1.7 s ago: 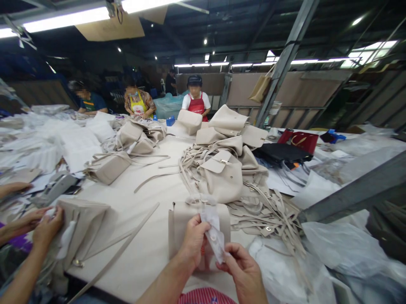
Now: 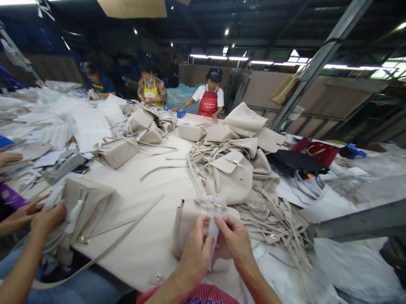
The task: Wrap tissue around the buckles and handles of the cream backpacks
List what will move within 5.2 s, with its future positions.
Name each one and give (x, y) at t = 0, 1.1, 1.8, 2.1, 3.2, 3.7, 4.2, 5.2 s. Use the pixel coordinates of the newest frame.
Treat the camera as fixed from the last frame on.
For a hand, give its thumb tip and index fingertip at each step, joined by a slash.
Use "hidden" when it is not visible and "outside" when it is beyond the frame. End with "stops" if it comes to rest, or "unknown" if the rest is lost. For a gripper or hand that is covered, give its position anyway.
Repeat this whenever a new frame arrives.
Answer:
cream backpack: (203, 232) (204, 233) (206, 229) (207, 228) (211, 222) (208, 218) (206, 220) (201, 226)
white tissue sheet: (212, 239) (206, 250) (207, 242) (201, 236) (204, 227) (203, 224) (206, 227) (205, 223)
left hand: (214, 236)/(214, 221) (214, 225)/(212, 232) (215, 218)/(217, 224) (216, 215)/(213, 224) (213, 213)/(211, 211) (213, 209)/(210, 209) (212, 209)/(212, 215) (205, 215)/(205, 212)
right hand: (215, 217)/(219, 230) (211, 219)/(212, 225) (215, 215)/(209, 210) (214, 212)/(208, 209) outside outside (238, 246)/(244, 264) (209, 215)/(214, 226)

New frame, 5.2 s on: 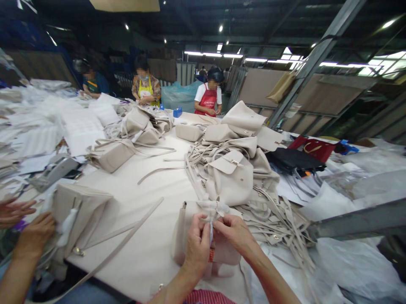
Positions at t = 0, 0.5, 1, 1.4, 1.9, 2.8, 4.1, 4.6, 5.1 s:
cream backpack: (206, 235) (206, 239) (204, 240) (204, 239) (208, 237) (165, 226) (199, 229) (190, 214) (189, 215)
white tissue sheet: (210, 231) (209, 245) (208, 242) (207, 252) (202, 258) (155, 186) (196, 193) (190, 190) (191, 190)
right hand: (214, 222)/(219, 233) (211, 223)/(213, 230) (210, 224)/(212, 221) (211, 224)/(209, 217) (212, 236)/(209, 236) (215, 168)/(189, 172) (231, 225)/(211, 217) outside outside

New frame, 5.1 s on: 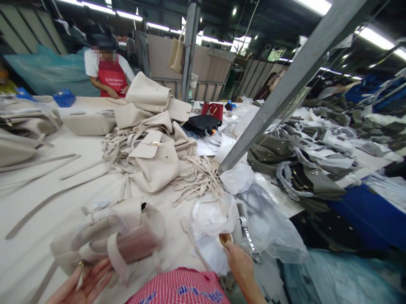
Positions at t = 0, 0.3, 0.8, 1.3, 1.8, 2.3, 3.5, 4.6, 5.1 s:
cream backpack: (109, 235) (111, 236) (111, 238) (114, 246) (104, 256) (100, 253) (104, 250) (105, 247) (106, 242)
white tissue sheet: (101, 205) (102, 204) (102, 205) (94, 213) (84, 223) (82, 220) (90, 215) (92, 213) (94, 209)
small translucent tissue piece: hidden hidden hidden (119, 298) (95, 299) (70, 297) (77, 296) (75, 289) (76, 284)
left hand: (89, 271)/(96, 259) (89, 266)/(97, 261) (89, 268)/(95, 260) (86, 271)/(89, 278) (64, 298)/(76, 299) (64, 293)/outside (71, 289)/(73, 291) (75, 285)/(72, 297) (73, 283)/(68, 293)
right hand: (227, 246)/(225, 251) (214, 221)/(210, 219) (217, 219)/(223, 222) (122, 290)/(135, 288) (90, 300)/(103, 298) (63, 303)/outside (68, 294)/(85, 283) (68, 288)/(83, 284) (75, 279)/(87, 272)

